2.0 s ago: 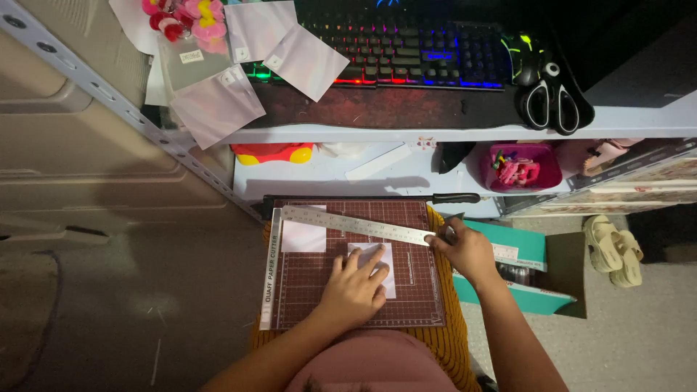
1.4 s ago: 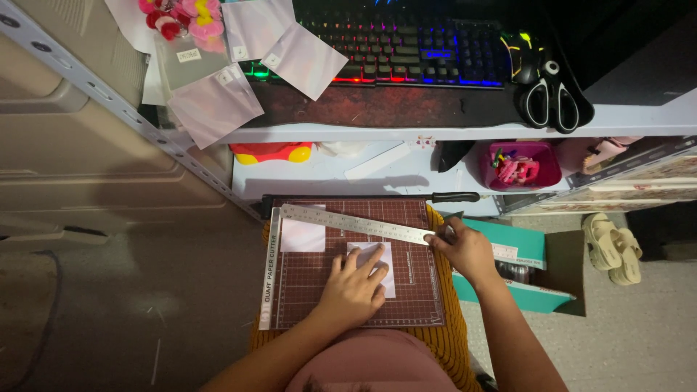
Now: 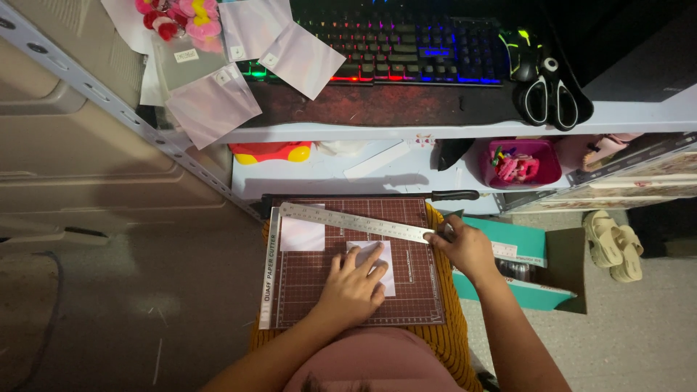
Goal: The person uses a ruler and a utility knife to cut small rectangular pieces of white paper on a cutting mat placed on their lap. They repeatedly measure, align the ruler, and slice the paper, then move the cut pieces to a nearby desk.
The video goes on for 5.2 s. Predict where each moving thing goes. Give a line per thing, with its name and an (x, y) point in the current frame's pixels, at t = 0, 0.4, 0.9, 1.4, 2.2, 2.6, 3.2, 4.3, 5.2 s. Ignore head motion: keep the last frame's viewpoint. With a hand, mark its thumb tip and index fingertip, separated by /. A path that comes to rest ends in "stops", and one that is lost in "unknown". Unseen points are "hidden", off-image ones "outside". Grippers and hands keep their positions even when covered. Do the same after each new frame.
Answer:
long metal ruler: (401, 231) (400, 231) (398, 244) (403, 260) stops
utility knife: (448, 230) (449, 231) (446, 237) (452, 244) stops
right hand: (426, 237)/(446, 232) (427, 237)/(445, 232) (424, 246)/(443, 246) (431, 259)/(452, 253) (431, 263)/(455, 259) stops

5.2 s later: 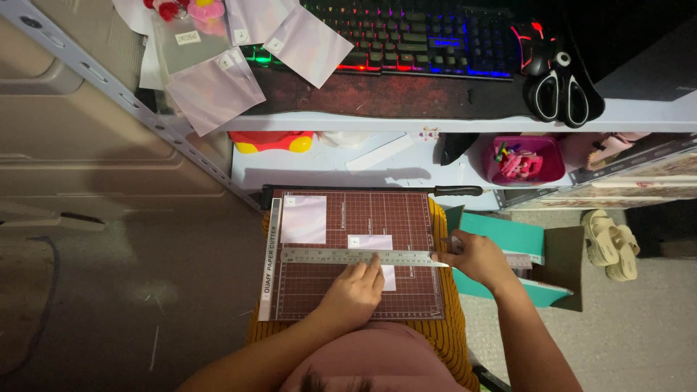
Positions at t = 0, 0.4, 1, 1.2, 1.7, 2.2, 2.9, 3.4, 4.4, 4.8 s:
utility knife: (455, 244) (456, 245) (456, 244) (456, 244) (457, 243) (457, 242) (457, 243) (435, 233) (386, 242) (380, 246)
right hand: (432, 258)/(457, 256) (432, 259)/(460, 257) (434, 257)/(458, 253) (433, 257)/(460, 255) (433, 257)/(460, 255) (433, 257)/(460, 255) (433, 258)/(455, 254) (425, 244)/(430, 245) (384, 248)/(385, 251) (375, 250)/(371, 246)

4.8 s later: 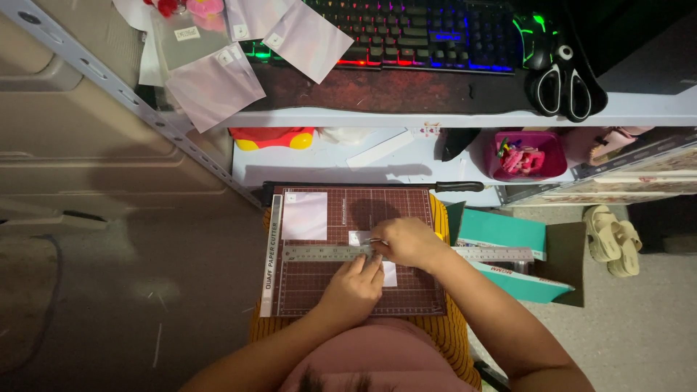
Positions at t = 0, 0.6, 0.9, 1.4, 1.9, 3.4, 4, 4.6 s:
utility knife: (380, 242) (375, 243) (377, 242) (398, 242) (421, 236) (417, 241) (416, 242) (449, 246)
small pinkish-white paper card: (372, 258) (372, 258) (372, 258) (372, 258) (372, 258) (270, 23) (297, 14) (297, 14)
small pinkish-white paper card: (305, 216) (305, 216) (305, 216) (305, 216) (305, 216) (305, 216) (303, 218) (304, 198)
left hand: (377, 275)/(381, 267) (373, 276)/(378, 268) (375, 278)/(380, 268) (374, 276)/(378, 268) (373, 279)/(380, 262) (301, 59)/(284, 55) (309, 230)/(306, 192) (300, 198)/(297, 178)
right hand: (375, 246)/(372, 241) (373, 245)/(383, 247) (377, 247)/(385, 249) (398, 247)/(388, 239) (411, 244)/(409, 242) (408, 266)/(416, 246) (409, 265)/(412, 242) (434, 267)/(450, 255)

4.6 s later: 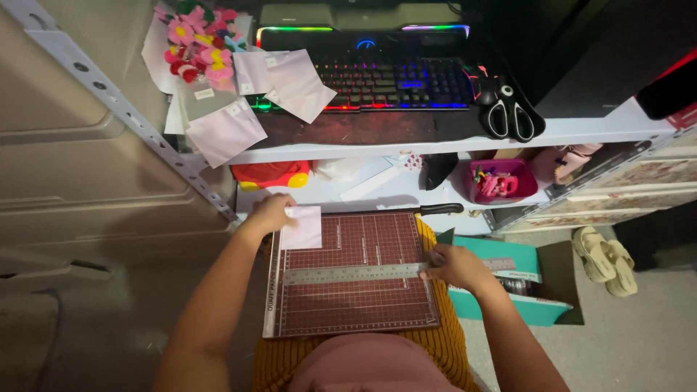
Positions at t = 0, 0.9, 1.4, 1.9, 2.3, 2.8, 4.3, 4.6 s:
long metal ruler: (399, 270) (389, 286) (379, 257) (376, 267) stops
utility knife: (435, 257) (435, 263) (429, 245) (424, 249) stops
small pinkish-white paper card: (302, 228) (358, 256) stops
left hand: (297, 225)/(295, 208) (381, 293)/(371, 253) (383, 298)/(366, 256) stops
right hand: (422, 278)/(437, 266) (418, 282)/(433, 268) (408, 257)/(424, 240) (404, 263)/(419, 237) (404, 264)/(419, 239) (405, 263)/(417, 238) (404, 263)/(415, 247) (404, 263)/(415, 241)

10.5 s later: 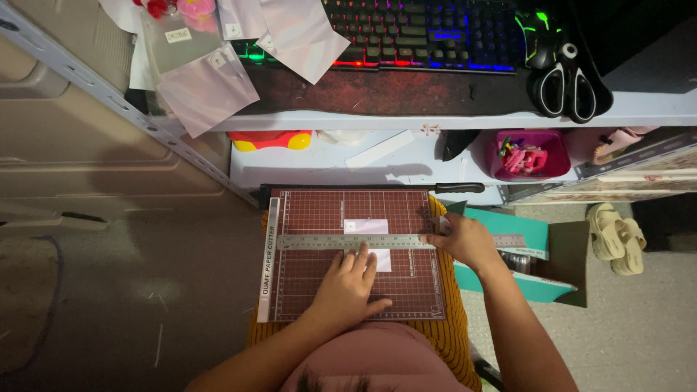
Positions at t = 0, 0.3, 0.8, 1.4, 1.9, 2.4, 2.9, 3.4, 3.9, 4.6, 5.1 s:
utility knife: (442, 224) (442, 224) (442, 224) (421, 217) (373, 228) (369, 229) (373, 233) (386, 231) (412, 228) (422, 238) (420, 238)
small pinkish-white paper card: (367, 245) (367, 245) (367, 245) (367, 245) (367, 245) (367, 245) (367, 245) (367, 245) (367, 245) (363, 236) (360, 194)
left hand: (392, 304)/(373, 257) (392, 304)/(373, 257) (393, 305)/(373, 256) (394, 304)/(374, 255) (392, 307)/(372, 258) (391, 305)/(372, 257) (389, 303)/(373, 258) (389, 301)/(373, 258) (390, 297)/(371, 258) (366, 224)/(362, 186) (352, 201)/(340, 180)
right hand: (421, 240)/(447, 234) (421, 239)/(447, 235) (421, 240)/(447, 236) (411, 223)/(423, 229) (369, 235)/(364, 232) (366, 233)/(369, 233) (371, 238)/(374, 236) (387, 236)/(381, 234) (407, 239)/(407, 226) (419, 255)/(425, 246) (414, 257)/(422, 247)

